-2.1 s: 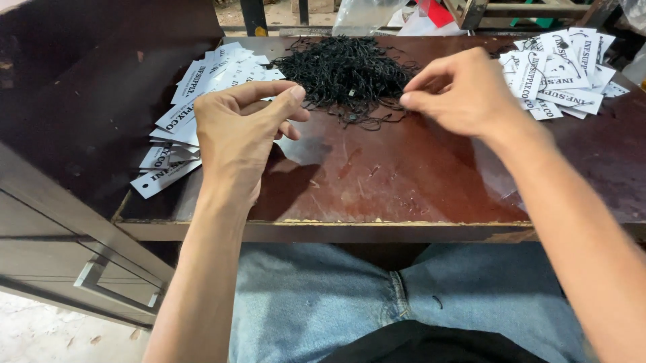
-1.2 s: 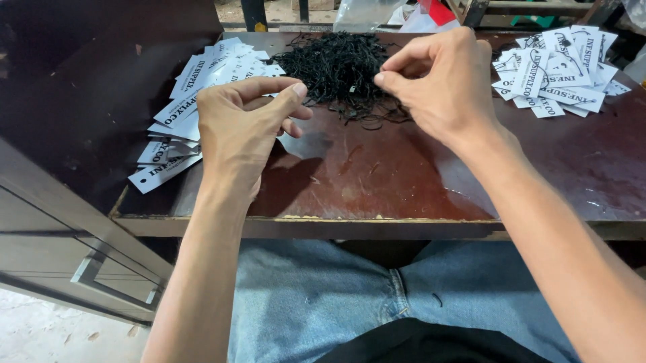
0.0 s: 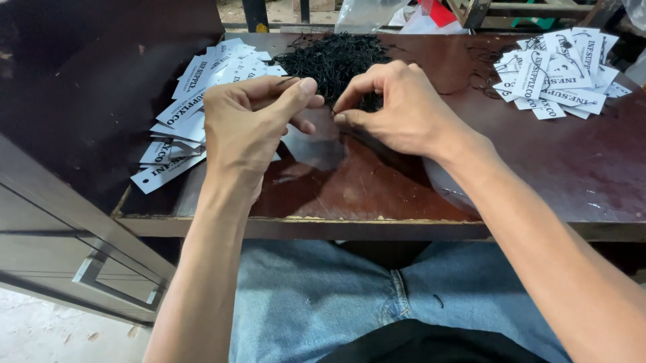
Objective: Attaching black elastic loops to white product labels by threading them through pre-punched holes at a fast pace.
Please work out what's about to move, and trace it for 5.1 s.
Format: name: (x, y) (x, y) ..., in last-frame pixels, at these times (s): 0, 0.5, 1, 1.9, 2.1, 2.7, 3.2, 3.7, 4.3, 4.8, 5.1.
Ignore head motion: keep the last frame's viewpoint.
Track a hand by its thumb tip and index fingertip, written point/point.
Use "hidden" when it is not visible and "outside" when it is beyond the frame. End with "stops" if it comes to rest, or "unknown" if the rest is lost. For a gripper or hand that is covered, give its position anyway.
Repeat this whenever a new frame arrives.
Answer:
black elastic loop: (325, 106) (355, 101) (364, 116) (380, 116) (378, 118) (330, 126) (335, 126) (333, 126) (332, 129) (344, 127) (346, 126)
white product label: hidden hidden hidden hidden hidden hidden (266, 96) (260, 102) (254, 107) (306, 116) (307, 94)
left hand: (315, 80)/(316, 93) (278, 65)/(280, 73) (283, 70)/(274, 69) (267, 64)/(266, 67) (279, 64)/(279, 70) (322, 90)/(322, 92) (280, 90)/(284, 65) (272, 120)/(260, 92) (236, 117)/(241, 99) (327, 131)/(326, 106) (322, 93)/(332, 81)
right hand: (337, 119)/(333, 115) (365, 100)/(363, 101) (378, 109)/(375, 121) (402, 118)/(399, 116) (397, 117)/(401, 120) (311, 108)/(300, 93) (326, 92)/(328, 91) (324, 99)/(326, 101) (331, 104)/(325, 93) (332, 98)/(326, 88) (339, 89)/(333, 82)

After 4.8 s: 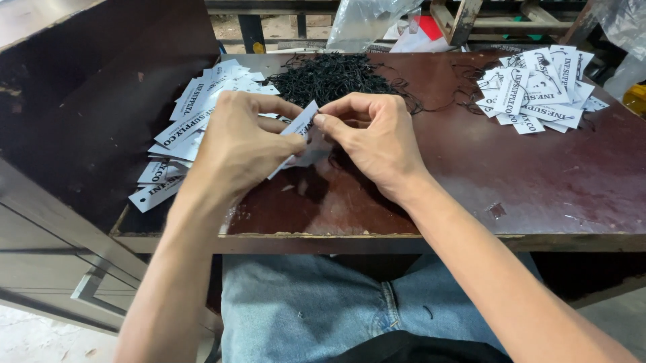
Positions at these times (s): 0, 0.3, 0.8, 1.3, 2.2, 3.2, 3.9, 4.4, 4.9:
black elastic loop: (331, 146) (333, 146) (336, 148) (335, 150) (334, 154) (336, 163) (330, 134) (326, 113) (336, 104)
white product label: (294, 137) (295, 117) (311, 112) (314, 110) (317, 109) (296, 152) (312, 166) (312, 159) (309, 148)
left hand: (314, 151)/(313, 128) (309, 116)/(319, 103) (315, 98)/(322, 93) (322, 103)/(328, 92) (317, 102)/(333, 100) (329, 115)/(323, 117) (316, 119)/(321, 129) (323, 130)/(323, 113) (313, 118)/(309, 101)
right hand: (318, 119)/(313, 111) (325, 111)/(320, 104) (318, 118)/(320, 111) (316, 118)/(316, 109) (318, 117)/(313, 112) (311, 115)/(317, 121) (313, 116)/(313, 115) (326, 110)/(324, 111) (353, 88)/(350, 89)

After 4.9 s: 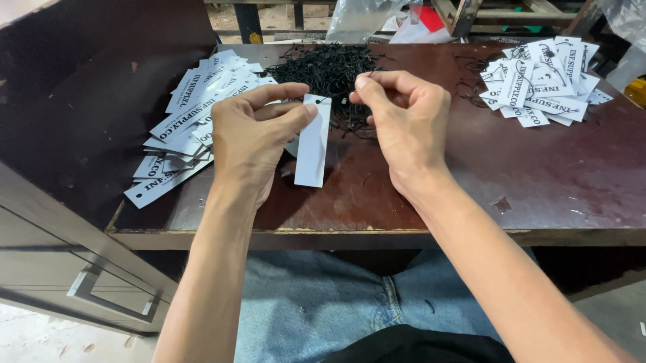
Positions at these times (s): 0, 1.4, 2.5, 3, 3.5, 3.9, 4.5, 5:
black elastic loop: (341, 95) (275, 74) hidden (520, 67) stops
white product label: (313, 141) (296, 89) (535, 67) (530, 74) stops
black elastic loop: hidden hidden hidden hidden (358, 122) (360, 113) (351, 114) (346, 109)
left hand: (316, 110)/(311, 93) (267, 68)/(251, 64) (277, 95)/(292, 98) (264, 112)/(266, 101) (260, 109)/(248, 94) (251, 108)/(253, 96) (267, 94)/(255, 81) (342, 99)/(353, 91)
right hand: (357, 78)/(354, 80) (327, 121)/(327, 122) (539, 68)/(548, 58) (361, 112)/(359, 109) (363, 116)/(363, 114) (364, 102)/(360, 103) (348, 98)/(352, 107) (343, 93)/(346, 99)

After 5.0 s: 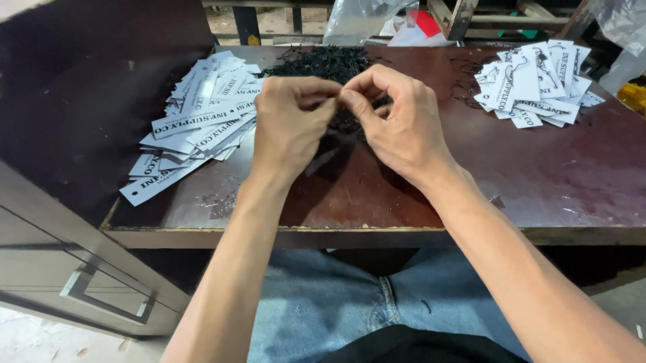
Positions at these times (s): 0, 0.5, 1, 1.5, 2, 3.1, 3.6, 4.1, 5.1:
black elastic loop: (343, 109) (336, 101) (303, 81) (318, 89) (339, 106) (359, 88) (344, 96) (336, 151) (333, 150)
left hand: (339, 99)/(350, 91) (333, 71)/(340, 72) (261, 40)/(279, 45) (269, 67)/(270, 69) (333, 93)/(342, 80) (312, 83)/(310, 87) (303, 85)/(305, 84) (334, 104)/(322, 76) (275, 114)/(261, 106)
right hand: (340, 93)/(343, 99) (335, 111)/(338, 110) (368, 95)/(358, 97) (355, 91)/(360, 90) (339, 99)/(345, 94) (421, 61)/(421, 67) (400, 83)/(399, 88) (327, 118)/(322, 101) (345, 102)/(345, 108)

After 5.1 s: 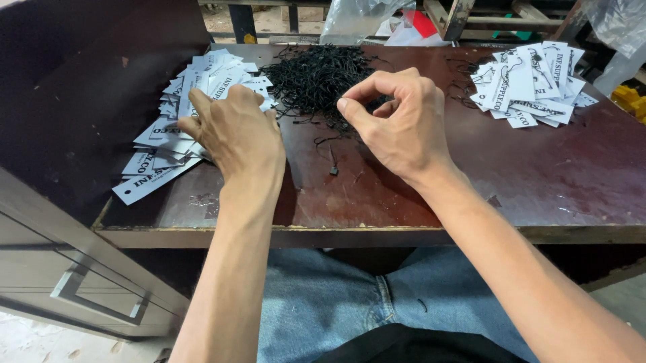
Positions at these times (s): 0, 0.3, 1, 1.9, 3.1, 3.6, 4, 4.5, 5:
black elastic loop: (330, 149) (329, 149) (331, 149) (325, 151) (345, 122) (345, 120) (352, 118) (347, 118) (346, 123)
white product label: hidden hidden hidden hidden hidden (325, 119) (323, 123) (313, 133) (312, 141)
white product label: (186, 128) (182, 128) (181, 145) stops
left hand: (271, 113)/(258, 105) (286, 109)/(261, 101) (273, 128)/(267, 102) (288, 75)/(280, 70) (344, 79)/(351, 77) (344, 66)/(353, 72) (356, 88)/(349, 84) (345, 85)/(343, 94) (350, 89)/(348, 94)
right hand: (342, 101)/(342, 107) (342, 101)/(342, 109) (341, 99)/(339, 94) (331, 105)/(333, 112) (348, 90)/(349, 104) (340, 89)/(346, 93) (338, 90)/(345, 92) (335, 91)/(340, 85) (340, 97)/(338, 96)

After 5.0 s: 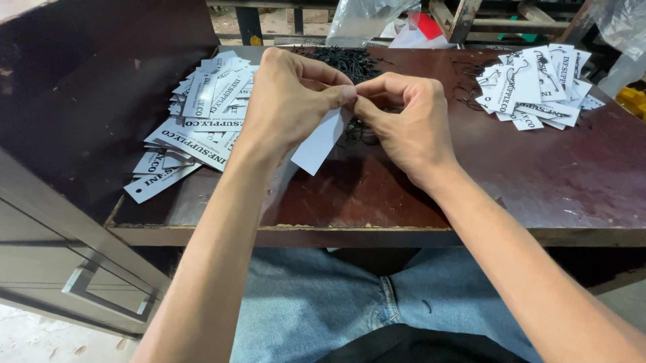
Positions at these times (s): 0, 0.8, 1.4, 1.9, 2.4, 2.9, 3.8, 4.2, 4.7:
black elastic loop: (355, 123) (354, 116) (352, 70) (351, 65) (328, 80) (569, 36) (545, 70) stops
white product label: (321, 141) (332, 134) (302, 120) (277, 114) (333, 106) (549, 62) (531, 89) stops
black elastic loop: hidden hidden hidden hidden hidden hidden (372, 128) (376, 119) (358, 109)
left hand: (358, 90)/(356, 95) (338, 110)/(337, 79) (309, 94)/(304, 62) (279, 89)/(272, 65) (323, 74)/(310, 68) (268, 110)/(260, 95) (259, 102)/(266, 106) (328, 91)/(344, 98) (347, 98)/(355, 92)
right hand: (347, 98)/(345, 97) (344, 93)/(343, 101) (403, 50)/(398, 52) (441, 49)/(432, 50) (339, 131)/(343, 128) (544, 73)/(554, 78) (368, 110)/(375, 108) (376, 91)/(375, 101) (357, 87)/(360, 93)

